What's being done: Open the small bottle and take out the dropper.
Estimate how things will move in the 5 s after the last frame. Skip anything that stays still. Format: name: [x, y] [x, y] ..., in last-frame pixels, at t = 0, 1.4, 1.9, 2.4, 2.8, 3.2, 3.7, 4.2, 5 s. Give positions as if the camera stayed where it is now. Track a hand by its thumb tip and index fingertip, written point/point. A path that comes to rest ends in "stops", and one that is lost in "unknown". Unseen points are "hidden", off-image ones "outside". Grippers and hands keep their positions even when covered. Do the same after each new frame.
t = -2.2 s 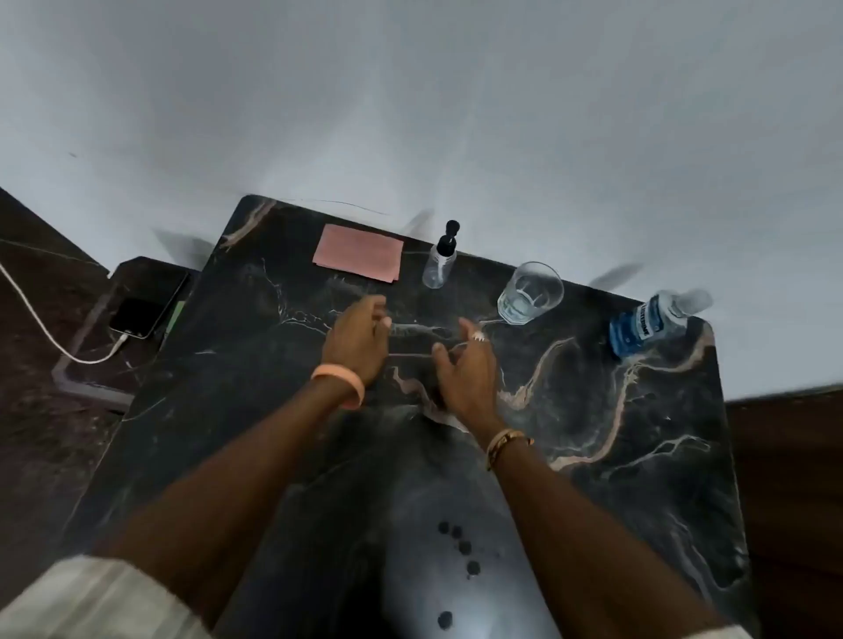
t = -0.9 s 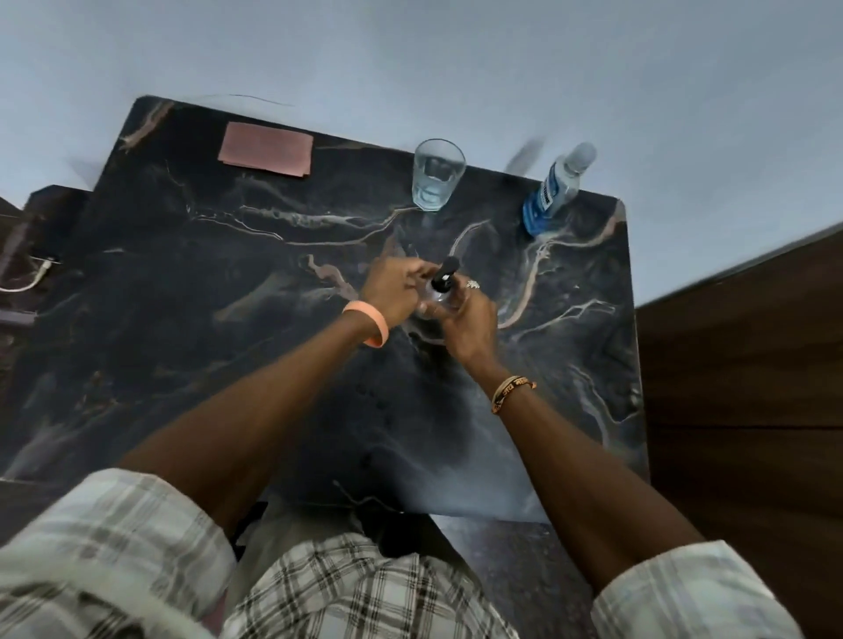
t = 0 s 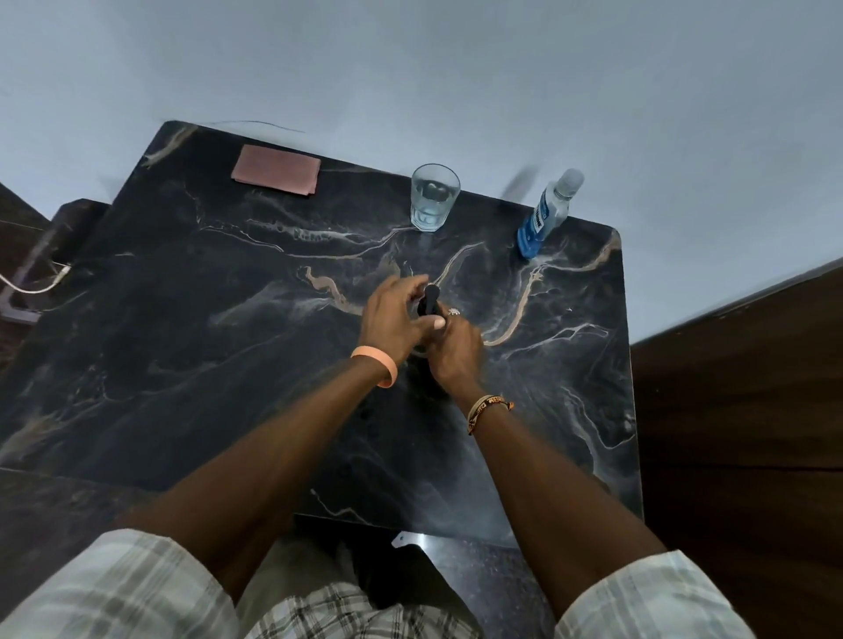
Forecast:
black pump dropper with white tube: [428, 300] [426, 305] [429, 304] [430, 304] [430, 302] [428, 298] [427, 299] [434, 296] [321, 223]
left hand: [439, 324]/[427, 282] [429, 330]/[419, 264] [426, 329]/[439, 291] [436, 332]/[437, 275] [431, 328]/[436, 283] [435, 337]/[426, 271] [433, 328]/[426, 271] [446, 321]/[434, 298] [327, 239]/[309, 212]
right hand: [430, 332]/[428, 318] [419, 332]/[431, 313] [418, 333]/[429, 326] [424, 334]/[432, 326] [418, 333]/[431, 321] [419, 330]/[430, 313] [415, 332]/[429, 310] [407, 343]/[433, 307] [335, 246]/[333, 217]

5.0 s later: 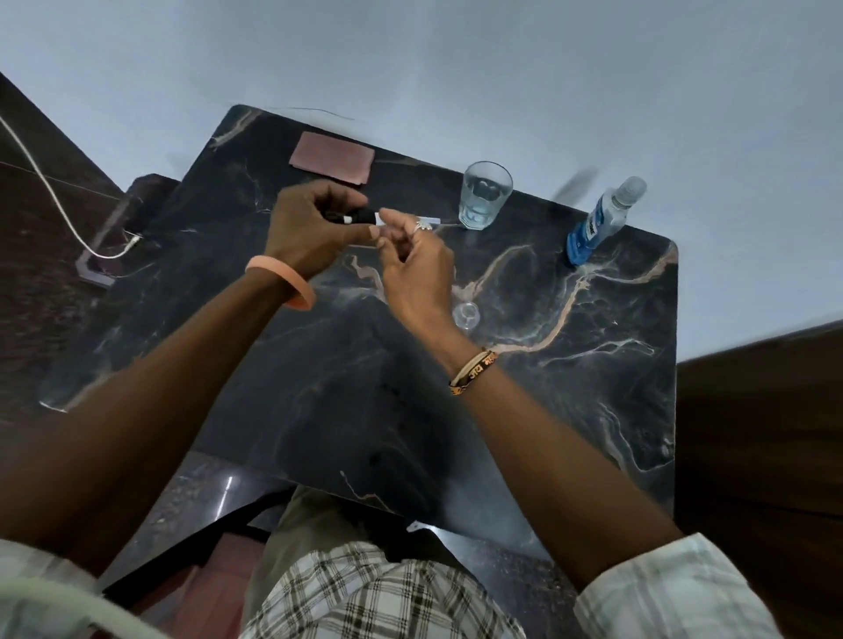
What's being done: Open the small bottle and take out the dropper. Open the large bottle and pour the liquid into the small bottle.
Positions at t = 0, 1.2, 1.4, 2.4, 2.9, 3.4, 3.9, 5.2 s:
black pump dropper with white tube: [375, 217] [329, 261] stops
large bottle of blue mouthwash: [597, 228] [597, 228] [597, 228] [597, 228] [597, 228] [618, 230] [599, 318] [587, 342]
translucent white bottle cap: [630, 191] [630, 191] [630, 191] [630, 191] [630, 191] [649, 201] [628, 293] [620, 316]
left hand: [380, 234]/[364, 206] [324, 278]/[321, 256] [319, 267]/[315, 226] [488, 193]/[491, 162] [578, 230]/[591, 201] [588, 232]/[618, 213] [571, 297]/[593, 290] [606, 327]/[639, 300]
right hand: [386, 241]/[387, 212] [331, 281]/[324, 257] [329, 260]/[339, 246] [537, 186]/[548, 181] [603, 229]/[652, 223] [615, 223]/[631, 217] [594, 315]/[613, 303] [586, 332]/[595, 335]

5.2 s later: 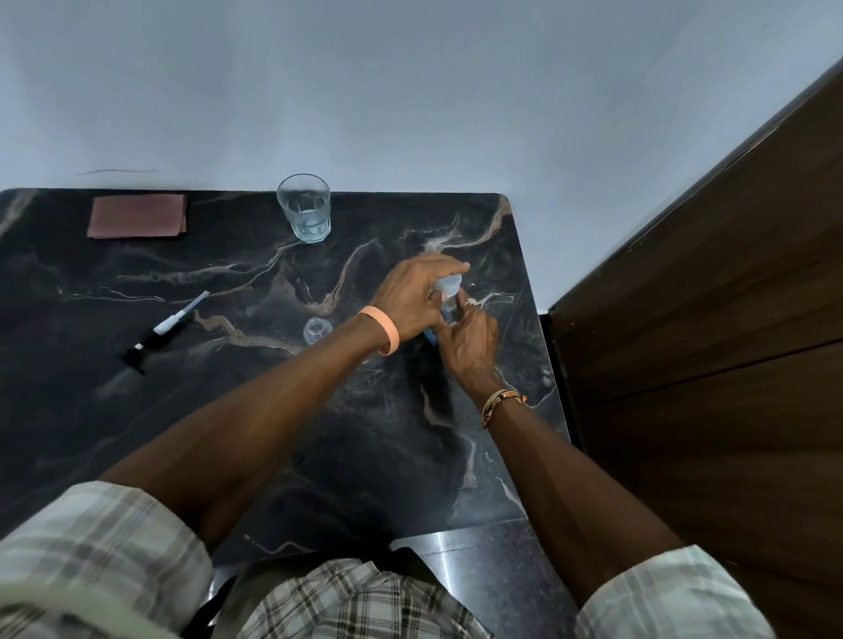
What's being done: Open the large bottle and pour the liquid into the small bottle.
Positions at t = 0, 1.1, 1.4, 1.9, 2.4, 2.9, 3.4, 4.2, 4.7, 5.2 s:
translucent white bottle cap: [448, 283] [449, 280] [449, 279] [448, 281] [448, 281] [446, 281] [448, 280] [447, 279] [449, 274] [453, 263]
left hand: [442, 297]/[460, 262] [449, 297]/[461, 256] [450, 296]/[460, 260] [450, 297]/[461, 258] [450, 303]/[461, 257] [456, 302]/[459, 249] [460, 307]/[456, 245] [452, 304]/[455, 255] [457, 292]/[451, 261] [467, 282]/[450, 250]
right hand: [433, 306]/[445, 305] [430, 307]/[445, 302] [429, 307]/[444, 298] [429, 307]/[443, 296] [430, 307]/[444, 293] [429, 308]/[444, 291] [432, 310]/[444, 291] [429, 310]/[445, 295] [418, 324]/[467, 276] [483, 319]/[492, 268]

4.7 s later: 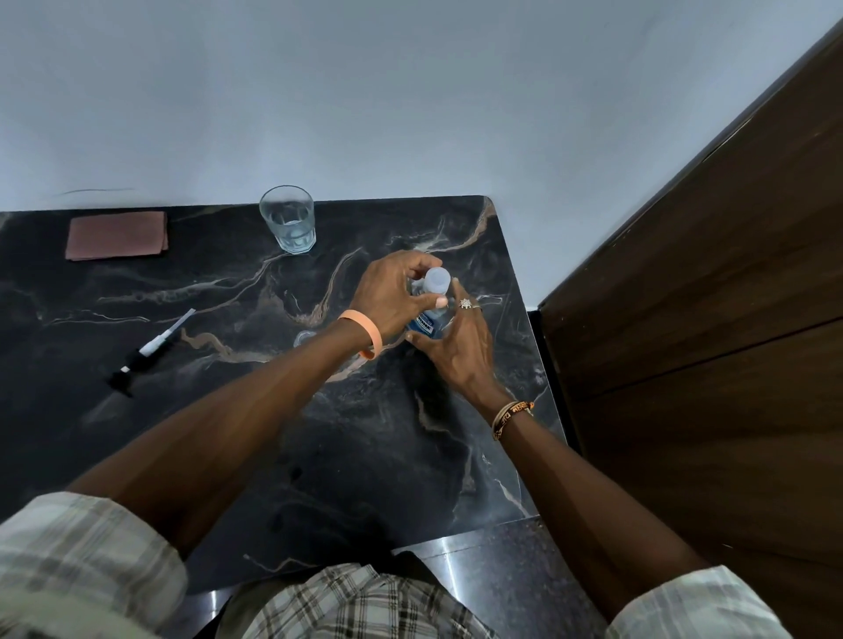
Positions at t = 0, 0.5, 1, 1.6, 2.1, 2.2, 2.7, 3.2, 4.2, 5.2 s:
small clear bottle: [306, 341] [306, 341] [306, 341] [306, 341] [306, 341] [306, 341] [297, 346] [276, 223] [321, 248] outside
large bottle of blue mouthwash: [427, 314] [426, 311] [426, 311] [426, 311] [426, 311] [426, 311] [426, 311] [426, 311] [429, 313] outside
translucent white bottle cap: [436, 281] [439, 272] [463, 391] [458, 424] stops
left hand: [445, 299]/[437, 268] [454, 290]/[436, 259] [461, 404]/[466, 382] [454, 437]/[457, 403] [281, 390]/[269, 381] [267, 383]/[251, 368] [311, 364]/[297, 339] [298, 249]/[277, 211] [347, 274]/[318, 240] [122, 35]/outside
right hand: [408, 331]/[454, 280] [473, 325]/[478, 274] [481, 417]/[465, 385] [466, 438]/[458, 415] [347, 373]/[349, 335] [324, 372]/[333, 325] [304, 364]/[305, 336] [280, 247]/[293, 218] [399, 334]/[428, 316] outside

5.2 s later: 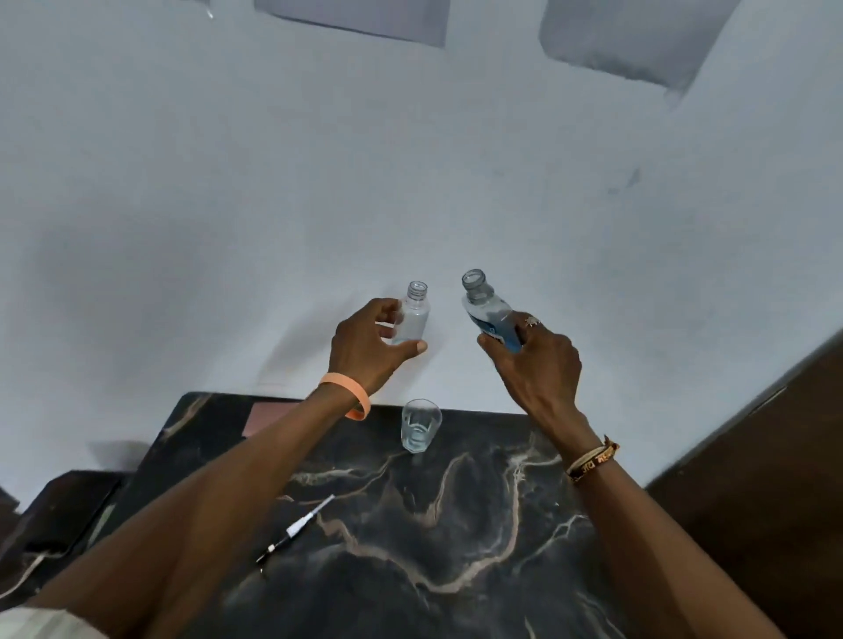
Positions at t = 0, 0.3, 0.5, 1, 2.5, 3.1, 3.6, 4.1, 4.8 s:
small clear bottle: [411, 316] [419, 286] [425, 286] [421, 292] [418, 305] [417, 306] [420, 307] [424, 311] [427, 316]
large bottle of blue mouthwash: [494, 316] [505, 276] [512, 269] [503, 270] [491, 274] [488, 272] [491, 272] [493, 275] [496, 279]
left hand: [426, 345]/[401, 310] [432, 315]/[407, 281] [438, 314]/[411, 278] [435, 320]/[410, 285] [430, 328]/[409, 291] [428, 330]/[410, 293] [431, 330]/[412, 292] [434, 334]/[415, 296] [438, 339]/[418, 302]
right hand: [486, 330]/[503, 313] [501, 294]/[518, 275] [509, 289]/[528, 265] [506, 291]/[523, 262] [513, 299]/[517, 262] [520, 291]/[518, 255] [524, 287]/[521, 255] [527, 289]/[523, 257] [530, 293]/[526, 261]

